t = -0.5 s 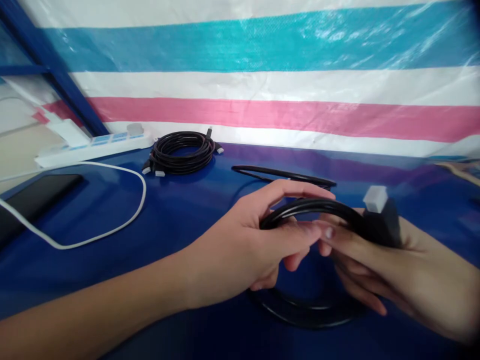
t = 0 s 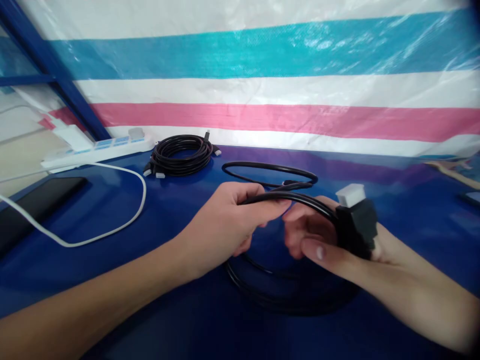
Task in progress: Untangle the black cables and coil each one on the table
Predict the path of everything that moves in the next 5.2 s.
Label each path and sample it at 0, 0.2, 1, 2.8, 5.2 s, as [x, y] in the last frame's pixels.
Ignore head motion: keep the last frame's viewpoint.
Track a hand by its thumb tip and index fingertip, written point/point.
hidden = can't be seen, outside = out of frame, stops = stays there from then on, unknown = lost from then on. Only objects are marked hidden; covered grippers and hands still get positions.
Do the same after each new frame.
black HDMI cable: [300, 199] [298, 203] [307, 192] [316, 155] [348, 261]
left hand: [294, 205]/[271, 229] [309, 218]/[247, 251] [282, 209]/[260, 234] [288, 179]/[232, 226] [310, 305]/[255, 287]
right hand: [300, 235]/[293, 235] [315, 218]/[305, 197] [344, 215]/[333, 248] unknown

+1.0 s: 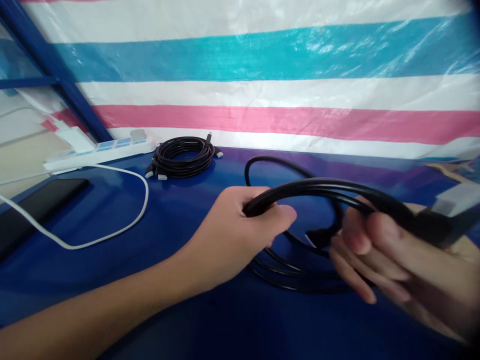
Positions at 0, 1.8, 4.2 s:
black HDMI cable: [319, 190] [337, 148] hidden
left hand: [292, 207]/[269, 233] [303, 175]/[242, 225] unknown

